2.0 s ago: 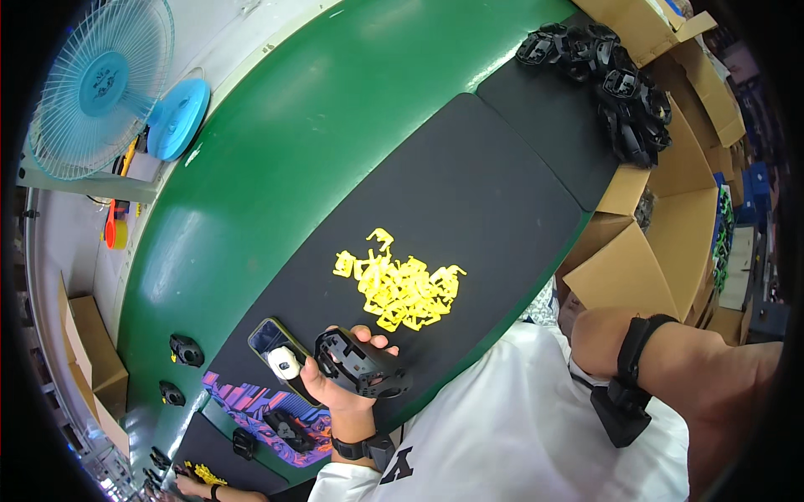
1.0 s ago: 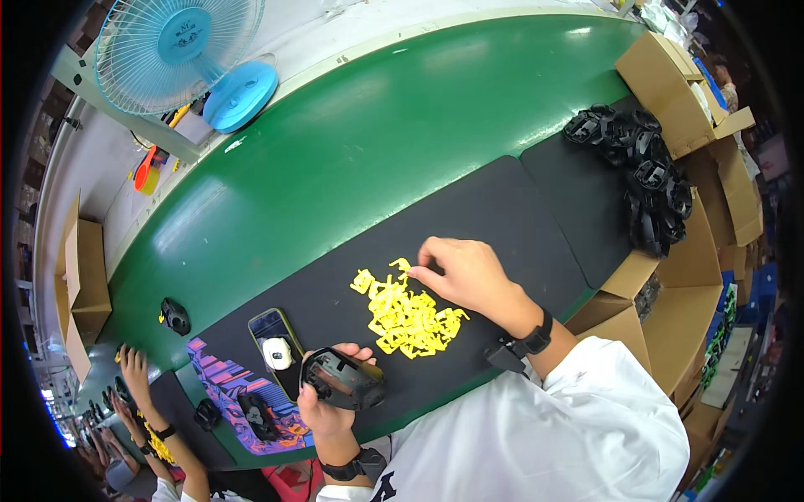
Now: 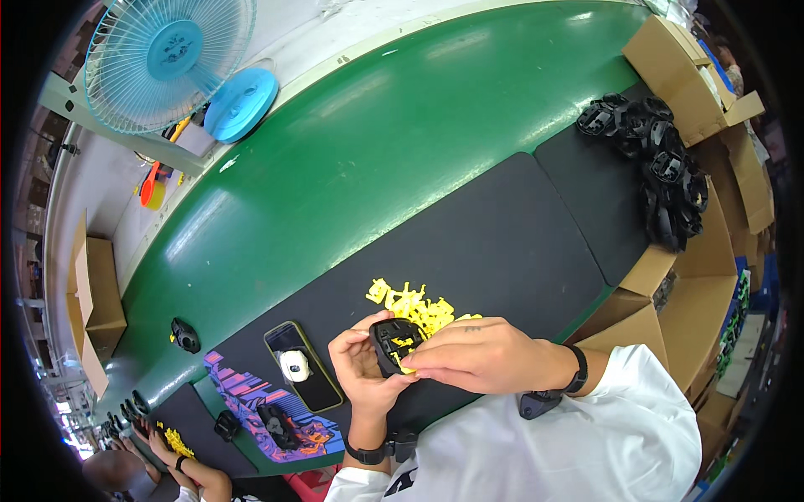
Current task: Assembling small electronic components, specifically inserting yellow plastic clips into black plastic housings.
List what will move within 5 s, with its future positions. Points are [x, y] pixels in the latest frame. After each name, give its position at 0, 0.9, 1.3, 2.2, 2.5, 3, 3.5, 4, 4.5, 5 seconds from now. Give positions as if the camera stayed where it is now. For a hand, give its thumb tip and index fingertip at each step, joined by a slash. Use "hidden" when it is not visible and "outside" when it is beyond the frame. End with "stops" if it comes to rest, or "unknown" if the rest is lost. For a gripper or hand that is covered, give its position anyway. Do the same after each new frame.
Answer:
black plastic mouse housing: [397, 346] [389, 344] [383, 351] [496, 247] [464, 224] [366, 150] stops
black plastic mouse housing: hidden hidden hidden hidden hidden hidden [658, 181] [598, 192] [415, 353] [393, 400]
yellow plastic clip: [404, 363] [404, 355] [436, 310] [483, 239] [447, 213] [345, 159] stops
left hand: [424, 377]/[361, 328] [434, 381]/[360, 330] [434, 378]/[347, 358] [356, 363]/[357, 356] [364, 359]/[369, 359] [357, 356]/[362, 355] [358, 355]/[362, 353] [376, 362]/[380, 359] [362, 361]/[414, 300] [330, 391]/[373, 343]
right hand: [423, 378]/[410, 364] [422, 373]/[407, 367] [433, 384]/[407, 387] [509, 263]/[522, 222] [503, 278]/[499, 260] [703, 187]/[718, 190] [650, 184]/[668, 172] [583, 203]/[597, 182] [447, 360]/[434, 347] [389, 283]/[372, 272]

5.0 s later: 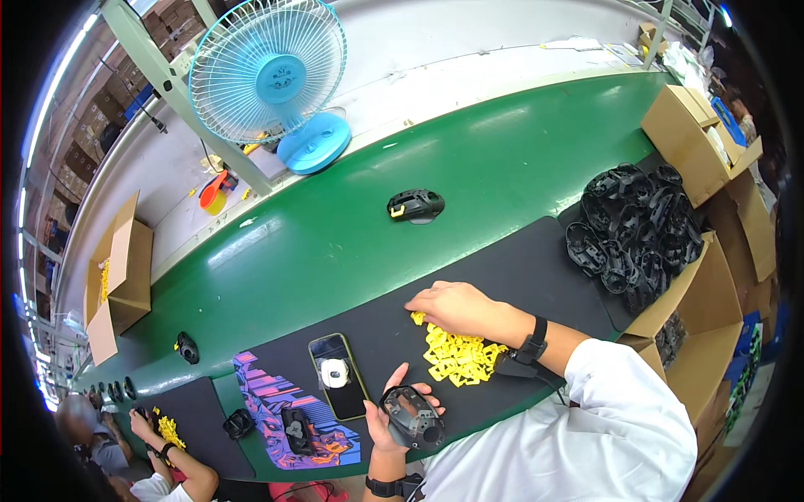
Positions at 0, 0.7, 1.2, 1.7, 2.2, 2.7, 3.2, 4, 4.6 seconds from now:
black plastic mouse housing: [412, 417] [425, 366] [435, 350] [436, 352] [436, 355] [472, 341] [509, 296] [423, 237] [423, 237]
black plastic mouse housing: hidden hidden hidden hidden hidden hidden [575, 244] [582, 241] [535, 321]
yellow plastic clip: [417, 318] [447, 317] [453, 351] [445, 362] [452, 366] [475, 331] [495, 297] [406, 229] [406, 229]
left hand: [357, 400]/[402, 366] [391, 373]/[412, 330] [425, 378]/[415, 324] [450, 396]/[403, 331] [448, 418]/[384, 349] [433, 381]/[425, 306] [558, 474]/[597, 443] [461, 368]/[459, 360] [449, 293]/[440, 271]
right hand: [424, 315]/[411, 304] [458, 341]/[445, 327] [452, 378]/[444, 367] [446, 386]/[432, 373] [452, 398]/[430, 390] [457, 387]/[441, 372] [544, 331]/[548, 327] [572, 264]/[577, 242] [559, 314]/[558, 270]

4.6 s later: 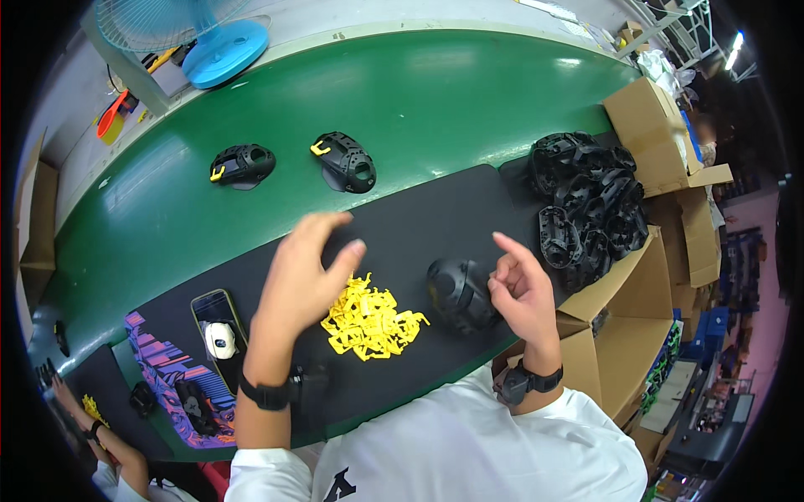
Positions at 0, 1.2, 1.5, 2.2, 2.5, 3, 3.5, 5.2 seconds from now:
black plastic mouse housing: [462, 295] [347, 417] [362, 411] [363, 413] [359, 413] [348, 423] [373, 406] [319, 360]
yellow plastic clip: hidden hidden hidden hidden [391, 302] [399, 297] [379, 368] [355, 383]
left hand: [354, 249]/[345, 218] [345, 412]/[366, 376] [362, 404]/[369, 383] [354, 446]/[360, 395] [357, 456]/[348, 389] [327, 437]/[342, 397] [388, 434]/[381, 382] [368, 378]/[304, 339]
right hand: [491, 287]/[496, 235] [411, 314]/[402, 295] [401, 305]/[397, 295] [419, 287]/[409, 275] [410, 308]/[393, 295] [411, 310]/[407, 300] [396, 363]/[385, 357] [391, 396]/[356, 402]

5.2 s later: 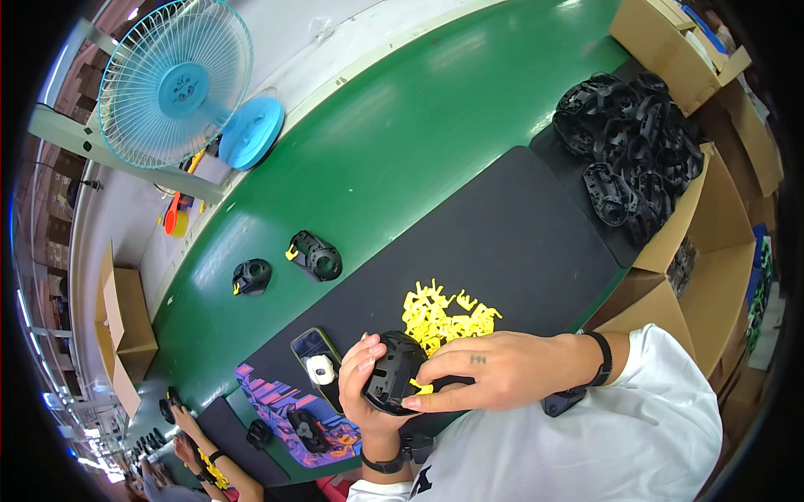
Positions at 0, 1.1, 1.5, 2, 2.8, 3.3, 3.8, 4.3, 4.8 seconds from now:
black plastic mouse housing: [394, 373] [507, 250] [458, 209] [414, 184] stops
black plastic mouse housing: hidden hidden hidden hidden [384, 300] [424, 304] [443, 318] [420, 321] [425, 316]
yellow plastic clip: [422, 388] [489, 249] [438, 198] [392, 171] stops
yellow plastic clip: hidden hidden hidden hidden [470, 298] [486, 286] [440, 337] [404, 339] [412, 334]
left hand: [434, 382]/[369, 359] [399, 366]/[399, 357] [405, 366]/[409, 361] [402, 362]/[409, 360] [384, 330]/[372, 260] [422, 335]/[423, 264] [473, 344]/[437, 276] [468, 354]/[416, 284] [473, 340]/[422, 283]
right hand: [451, 396]/[413, 404] [513, 279]/[509, 238] [466, 233]/[457, 196] [567, 142]/[571, 103] [474, 308]/[471, 292] [493, 290]/[493, 275] [469, 352]/[454, 338] [458, 352]/[431, 342] [463, 349]/[437, 345]

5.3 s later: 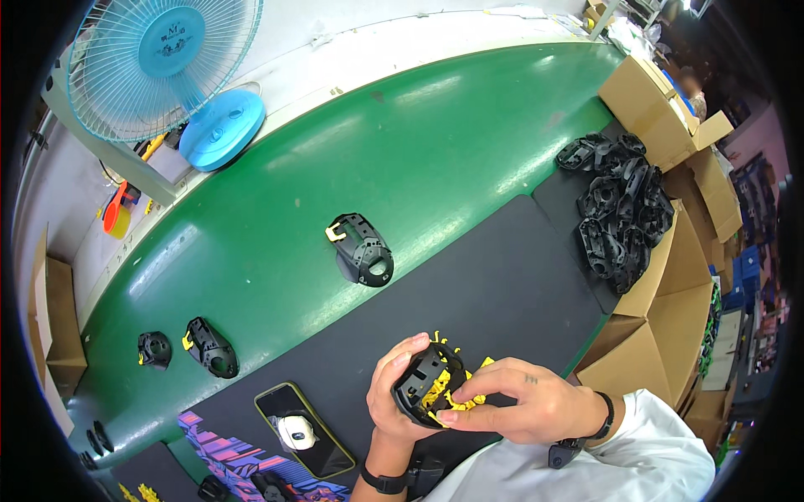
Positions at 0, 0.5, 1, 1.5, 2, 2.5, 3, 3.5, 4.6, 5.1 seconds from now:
black plastic mouse housing: [428, 384] [425, 386] [424, 388] [475, 305] [474, 255] [390, 175] stops
black plastic mouse housing: hidden hidden hidden hidden [601, 244] [592, 240] [431, 392] [407, 348] [466, 344] [460, 345]
yellow plastic clip: [440, 415] [435, 415] [434, 420] [453, 297] [449, 241] [368, 169] stops
yellow plastic clip: hidden hidden hidden hidden hidden hidden hidden hidden [519, 306] [482, 363]
left hand: [467, 396]/[405, 352] [470, 397]/[413, 354] [465, 403]/[404, 355] [419, 371]/[387, 333] [421, 361]/[422, 353] [424, 364]/[424, 357] [399, 408]/[417, 318] [385, 343]/[400, 318] [456, 363]/[480, 333] [484, 378]/[435, 324]
right hand: [475, 417]/[449, 420] [470, 419]/[450, 421] [474, 418]/[449, 418] [471, 344]/[476, 290] [483, 346]/[477, 327] [578, 265]/[586, 243] [478, 394]/[455, 372] [468, 341]/[440, 325] [516, 314]/[513, 303] [493, 369]/[492, 363]

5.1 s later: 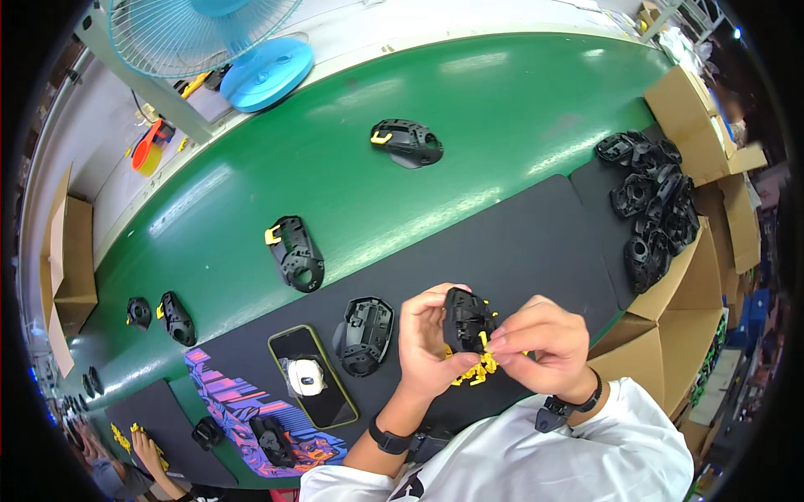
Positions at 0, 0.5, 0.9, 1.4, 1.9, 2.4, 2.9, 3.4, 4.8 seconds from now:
black plastic mouse housing: [466, 321] [470, 327] [471, 323] [469, 325] [470, 324] [475, 318] [535, 259] [513, 224] [473, 174]
black plastic mouse housing: [364, 335] [364, 335] [364, 335] [364, 335] [364, 335] [364, 335] [364, 335] [364, 335] [481, 296]
yellow plastic clip: [486, 345] [482, 341] [479, 350] [477, 344] [480, 348] [468, 346] [516, 248] [493, 233] [470, 194]
left hand: [486, 361]/[444, 296] [499, 365]/[450, 290] [501, 363]/[449, 288] [503, 367]/[449, 291] [502, 362]/[451, 296] [492, 352]/[432, 296] [462, 323]/[434, 288] [403, 354]/[357, 285] [487, 331]/[474, 298]
right hand: [496, 353]/[496, 347] [498, 354]/[495, 348] [496, 357]/[485, 347] [502, 355]/[479, 343] [498, 360]/[477, 353] [492, 370]/[473, 359] [526, 294]/[523, 257] [539, 303]/[531, 282] [523, 323]/[523, 307]

